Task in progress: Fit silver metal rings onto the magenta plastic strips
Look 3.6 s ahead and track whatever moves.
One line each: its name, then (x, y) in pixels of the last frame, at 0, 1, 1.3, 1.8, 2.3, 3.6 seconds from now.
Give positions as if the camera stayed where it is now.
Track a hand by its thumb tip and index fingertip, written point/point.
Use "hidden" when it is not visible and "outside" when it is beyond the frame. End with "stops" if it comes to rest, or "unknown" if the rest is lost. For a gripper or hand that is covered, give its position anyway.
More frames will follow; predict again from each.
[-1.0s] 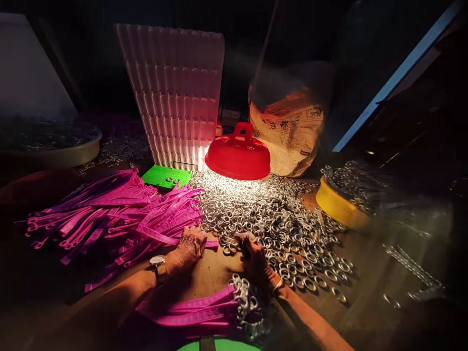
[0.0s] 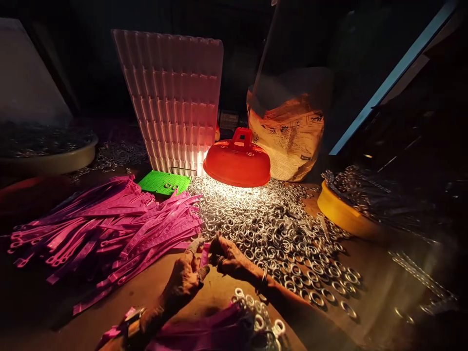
magenta plastic strip: (206, 266) (204, 265) (196, 253) (197, 255) (199, 257) (205, 258)
silver metal ring: (211, 250) (213, 270) (208, 250) (207, 256) (206, 261) (210, 251)
small silver metal ring: hidden (238, 198) (233, 224) (216, 246) hidden hidden
right hand: (212, 257)/(215, 253) (238, 205)/(237, 205) (234, 230)/(227, 223) (218, 250)/(211, 247) (220, 259)/(216, 262) (216, 252)/(219, 257)

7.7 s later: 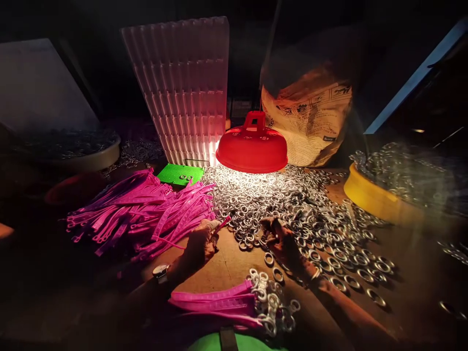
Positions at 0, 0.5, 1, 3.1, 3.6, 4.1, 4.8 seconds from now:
silver metal ring: hidden (224, 243) hidden hidden (219, 244) (213, 232) (225, 236)
right hand: (267, 232)/(261, 224) (236, 218)/(236, 219) (242, 188)/(240, 186) (235, 251)/(235, 249) (234, 250)/(227, 248) (233, 224)/(235, 225) (233, 238)/(236, 242)

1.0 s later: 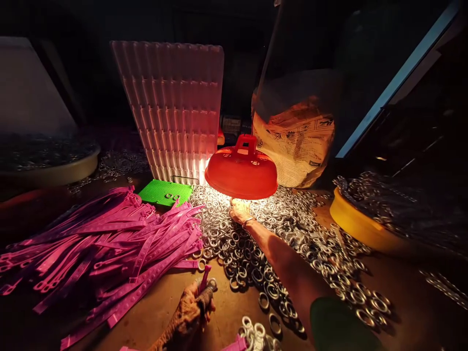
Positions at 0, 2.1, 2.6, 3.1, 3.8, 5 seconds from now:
magenta plastic strip: hidden hidden (201, 280) (205, 276) (208, 296) outside
silver metal ring: hidden hidden (207, 288) (200, 271) (215, 277) hidden
right hand: (233, 210)/(231, 208) (226, 296)/(225, 292) (225, 293)/(216, 292) (225, 262)/(226, 261) (224, 279)/(227, 283) outside

